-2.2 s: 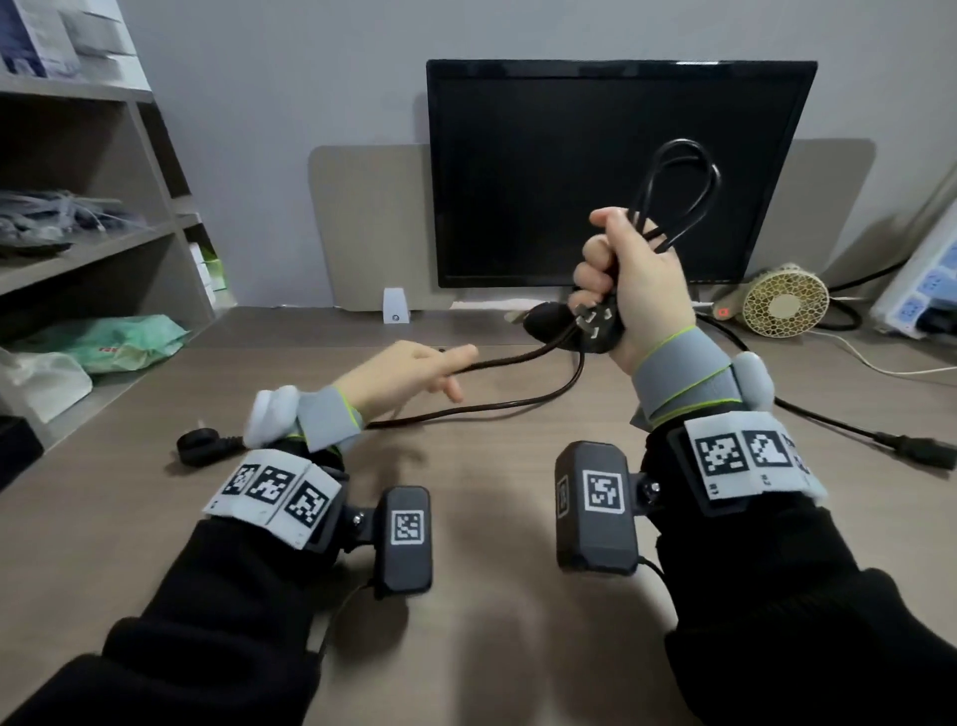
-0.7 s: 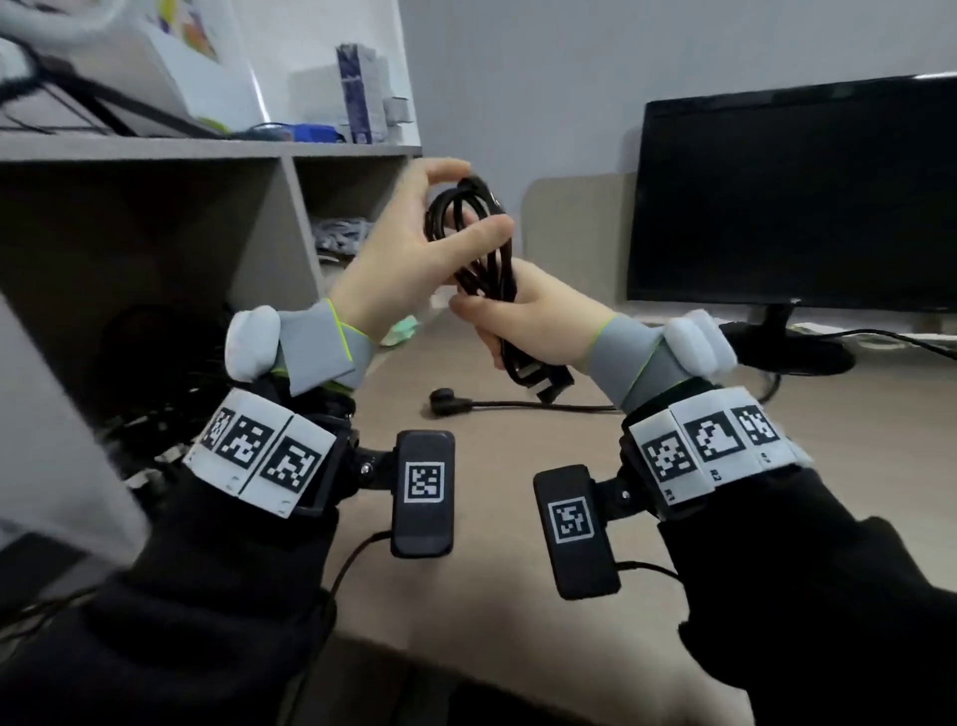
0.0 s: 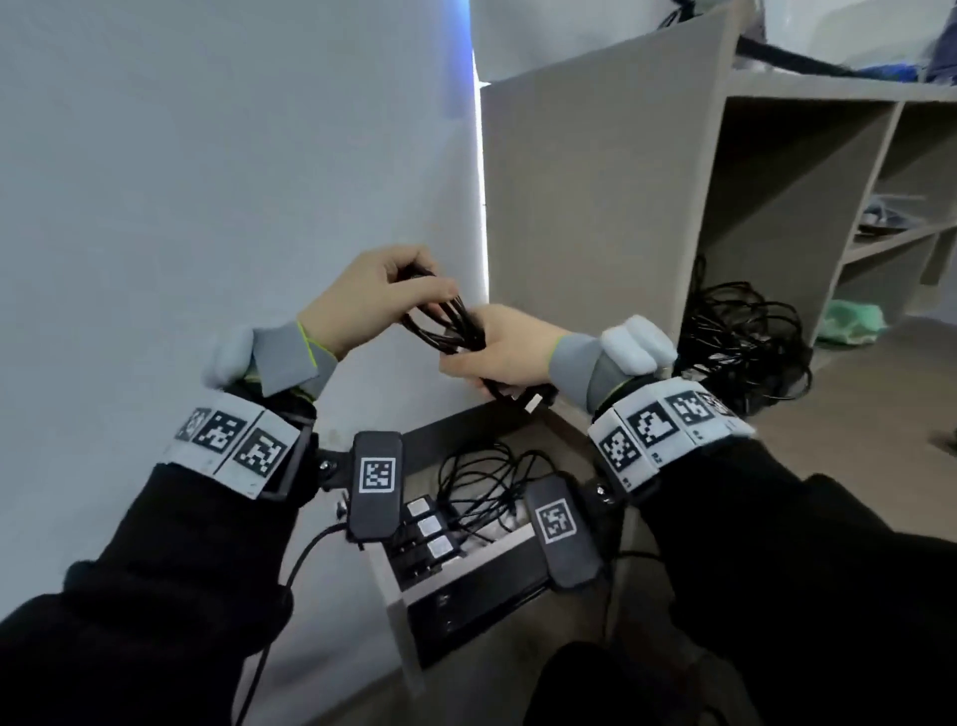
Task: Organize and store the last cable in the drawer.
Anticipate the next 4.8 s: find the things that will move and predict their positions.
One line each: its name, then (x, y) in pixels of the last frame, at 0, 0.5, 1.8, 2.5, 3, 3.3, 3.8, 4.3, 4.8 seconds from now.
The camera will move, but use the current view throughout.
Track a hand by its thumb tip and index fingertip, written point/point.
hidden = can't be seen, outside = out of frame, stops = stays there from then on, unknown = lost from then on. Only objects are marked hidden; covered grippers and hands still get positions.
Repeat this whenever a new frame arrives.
black power cable: (467, 332) (406, 431) hidden hidden hidden hidden hidden hidden hidden
left hand: (456, 294)/(439, 295) (391, 438)/(383, 436) (763, 305)/(798, 311) outside outside outside outside outside outside
right hand: (444, 362)/(458, 357) (424, 459)/(425, 448) (601, 414)/(587, 405) outside outside outside outside outside outside

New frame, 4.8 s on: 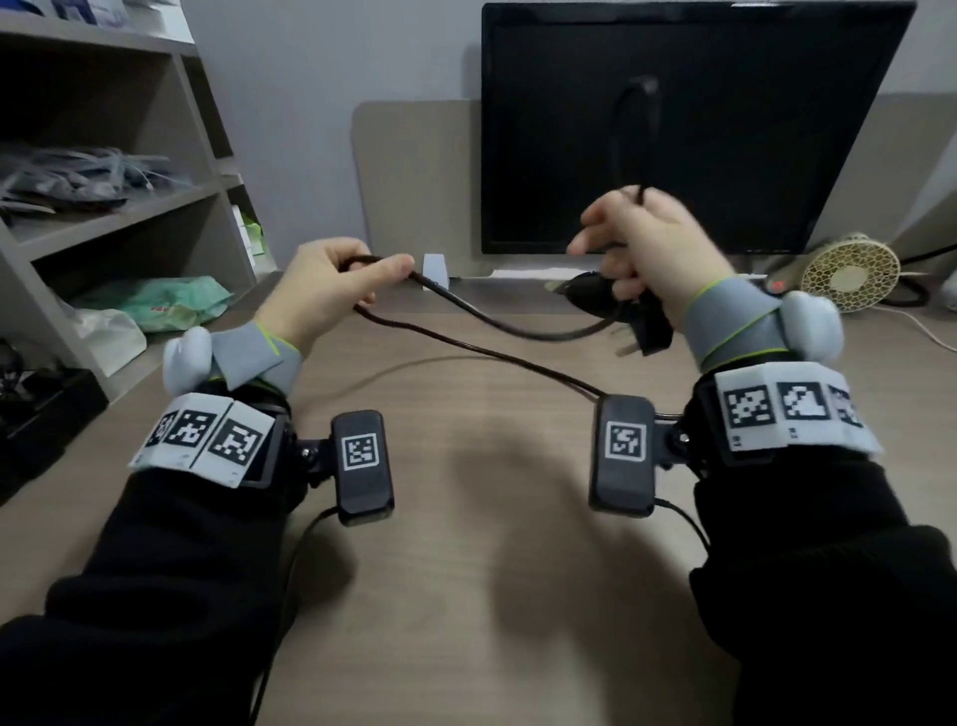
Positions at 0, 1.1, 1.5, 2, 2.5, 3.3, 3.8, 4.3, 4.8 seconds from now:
black power cable: (546, 335) (592, 190) (670, 191) (562, 278) (460, 294) outside hidden hidden hidden
left hand: (423, 258)/(371, 284) (519, 247)/(556, 288) (468, 322)/(471, 323) (405, 194)/(360, 237) (453, 191)/(401, 212) unknown
right hand: (596, 200)/(587, 224) (588, 143)/(580, 151) (678, 131)/(678, 140) (495, 249)/(527, 279) (391, 341)/(420, 308) outside unknown

